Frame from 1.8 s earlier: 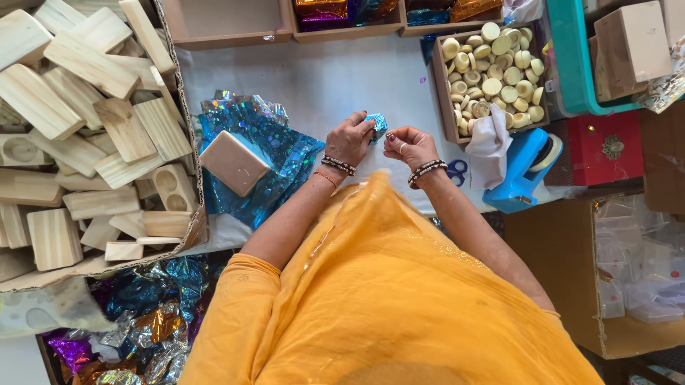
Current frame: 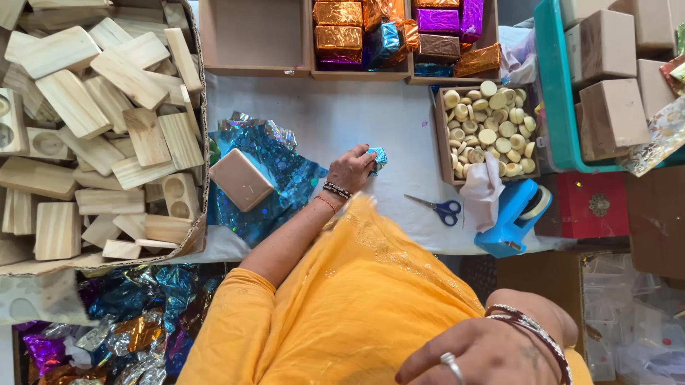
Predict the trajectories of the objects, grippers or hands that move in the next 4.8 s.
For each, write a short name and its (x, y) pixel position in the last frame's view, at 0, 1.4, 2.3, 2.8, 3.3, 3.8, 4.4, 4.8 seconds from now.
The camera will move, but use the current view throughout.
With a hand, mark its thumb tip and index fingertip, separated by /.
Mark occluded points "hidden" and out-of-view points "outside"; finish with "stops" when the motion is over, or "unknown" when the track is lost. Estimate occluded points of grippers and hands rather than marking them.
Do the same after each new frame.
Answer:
right hand: outside outside (515, 327)/(516, 324) (514, 270)/(514, 268) (523, 231)/(520, 234) (524, 240)/(532, 255) (529, 257)/(523, 258) (525, 234)/(521, 239)

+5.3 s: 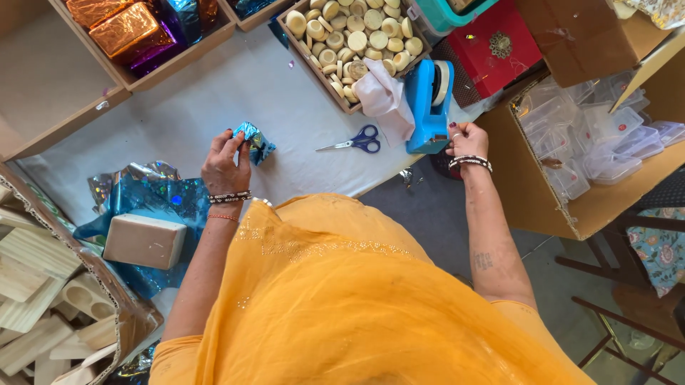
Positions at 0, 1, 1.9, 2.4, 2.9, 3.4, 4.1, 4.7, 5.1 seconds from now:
left hand: (245, 143)/(241, 133) (248, 147)/(244, 137) (255, 144)/(252, 135) (257, 145)/(252, 136) (255, 146)/(254, 127) stops
right hand: (451, 124)/(449, 132) (441, 153)/(442, 158) (264, 132)/(269, 137) (265, 133)/(271, 140) (265, 133)/(271, 141) (283, 148)/(290, 158) (260, 137)/(262, 129) stops

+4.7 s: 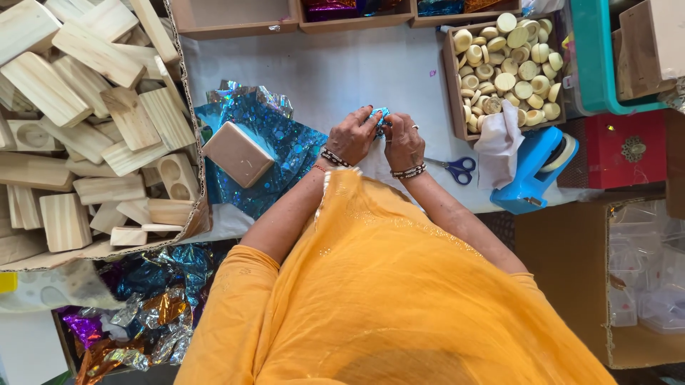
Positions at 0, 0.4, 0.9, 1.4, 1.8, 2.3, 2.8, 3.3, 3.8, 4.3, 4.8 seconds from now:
blue foil-wrapped block: (380, 119) (381, 119) (384, 121) (376, 117) (378, 117) (378, 121) (378, 125) (367, 54) (336, 4) (330, 4) (330, 4)
left hand: (376, 127)/(380, 111) (376, 130)/(381, 112) (374, 132)/(383, 113) (358, 117)/(353, 98) (341, 107)/(349, 102) (354, 116)/(351, 106) (353, 122)/(345, 107) (338, 140)/(337, 132) (337, 137)/(337, 129) stops
right hand: (386, 123)/(390, 118) (386, 125)/(390, 119) (382, 133)/(393, 119) (398, 132)/(404, 119) (398, 138)/(406, 115) (407, 142)/(413, 121) (399, 135)/(401, 125) (391, 65)/(394, 43) (358, 6)/outside (371, 15)/outside (406, 164)/(402, 147)

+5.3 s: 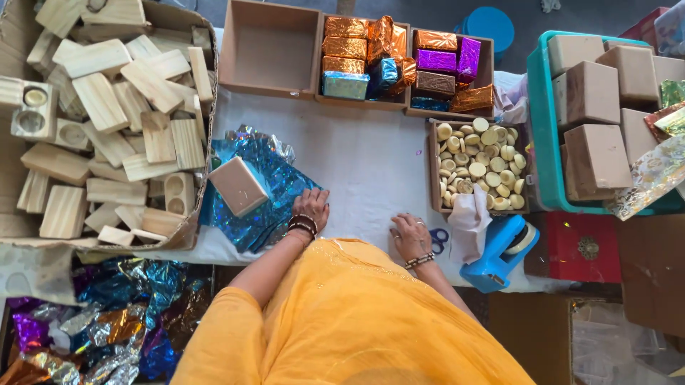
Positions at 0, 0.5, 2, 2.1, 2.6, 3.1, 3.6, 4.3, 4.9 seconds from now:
wooden box with swivel lid: (119, 236) (119, 236) (119, 236) (119, 236) (136, 254) (124, 245) (159, 195) (358, 221) (355, 195)
white cloth: (470, 221) (470, 221) (470, 221) (470, 221) (470, 221) (470, 221) (470, 221) (460, 210) (395, 218)
left hand: (327, 207)/(327, 193) (320, 222)/(316, 202) (108, 238)/(90, 233) (126, 240)/(105, 239) (143, 254)/(135, 239) (137, 254)/(127, 244) (160, 206)/(157, 178) (348, 213)/(353, 212) (347, 200)/(346, 187)
right hand: (393, 233)/(393, 221) (414, 230)/(403, 219) (408, 219)/(409, 212) (406, 221)/(407, 213) (398, 226)/(401, 215) (394, 228)/(395, 217) (397, 232)/(399, 222) (462, 220)/(474, 207) (413, 211)/(412, 203)

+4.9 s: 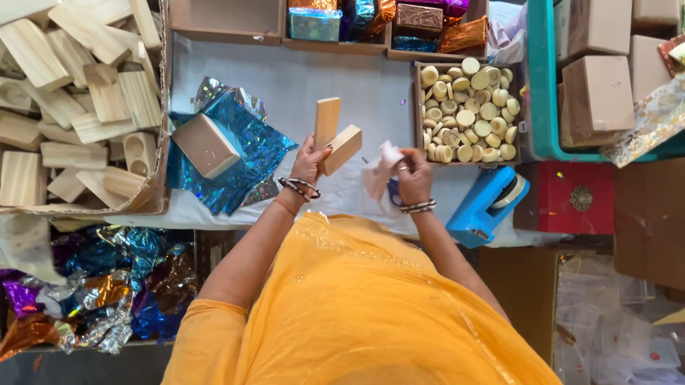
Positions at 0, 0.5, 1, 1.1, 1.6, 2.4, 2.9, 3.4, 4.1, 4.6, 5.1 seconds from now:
wooden box with swivel lid: (335, 142) (330, 158) (322, 155) (322, 153) (332, 155) (334, 160) (328, 153) (332, 133) (332, 127) (325, 131) (336, 145)
white cloth: (381, 169) (362, 182) (369, 169) (356, 163) (349, 108) (337, 122) (318, 116) (299, 134) (299, 125) (332, 121) (363, 105)
left hand: (328, 148)/(328, 133) (335, 169)/(325, 144) (333, 165)/(316, 135) (327, 146)/(328, 132) (338, 147)/(339, 130) (329, 137)/(346, 138) (325, 118)/(347, 122) (322, 126)/(334, 125) (313, 125)/(337, 122) (312, 119)/(339, 128) (323, 123)/(351, 137)
right hand: (400, 161)/(399, 153) (368, 201)/(365, 182) (370, 178)/(370, 169) (358, 168)/(358, 156) (353, 110)/(344, 106) (346, 126)/(342, 117) (320, 120)/(314, 108) (299, 143)/(288, 129) (296, 141)/(286, 123) (334, 116)/(338, 110) (370, 94)/(357, 104)

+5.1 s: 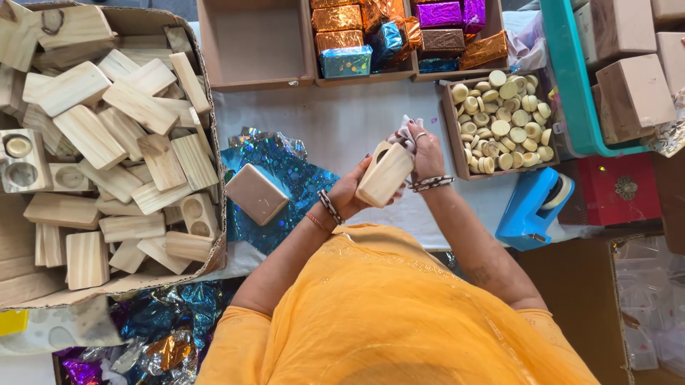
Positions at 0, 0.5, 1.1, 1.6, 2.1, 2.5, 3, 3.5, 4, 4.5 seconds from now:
wooden box with swivel lid: (384, 173) (369, 175) (366, 177) (377, 177) (382, 181) (379, 173) (366, 176) (375, 163) (376, 175) (377, 183)
white cloth: (406, 134) (387, 162) (380, 164) (400, 139) (385, 139) (388, 139) (366, 152) (356, 175) (414, 137) (382, 136)
left hand: (368, 155)/(395, 163) (364, 155)/(376, 141) (359, 154)/(374, 147) (367, 153)/(380, 147) (375, 155)/(383, 150) (368, 151)/(386, 148) (358, 148)/(381, 143) (354, 155)/(375, 146) (374, 162)/(386, 159) (370, 155)/(386, 153)
right hand: (409, 122)/(397, 133) (391, 157)/(387, 149) (369, 164)/(365, 157) (407, 132)/(392, 137) (392, 131)/(380, 135) (387, 140)/(383, 127) (367, 154)/(356, 141) (357, 184)/(350, 158) (423, 125)/(405, 131) (381, 132)/(374, 135)

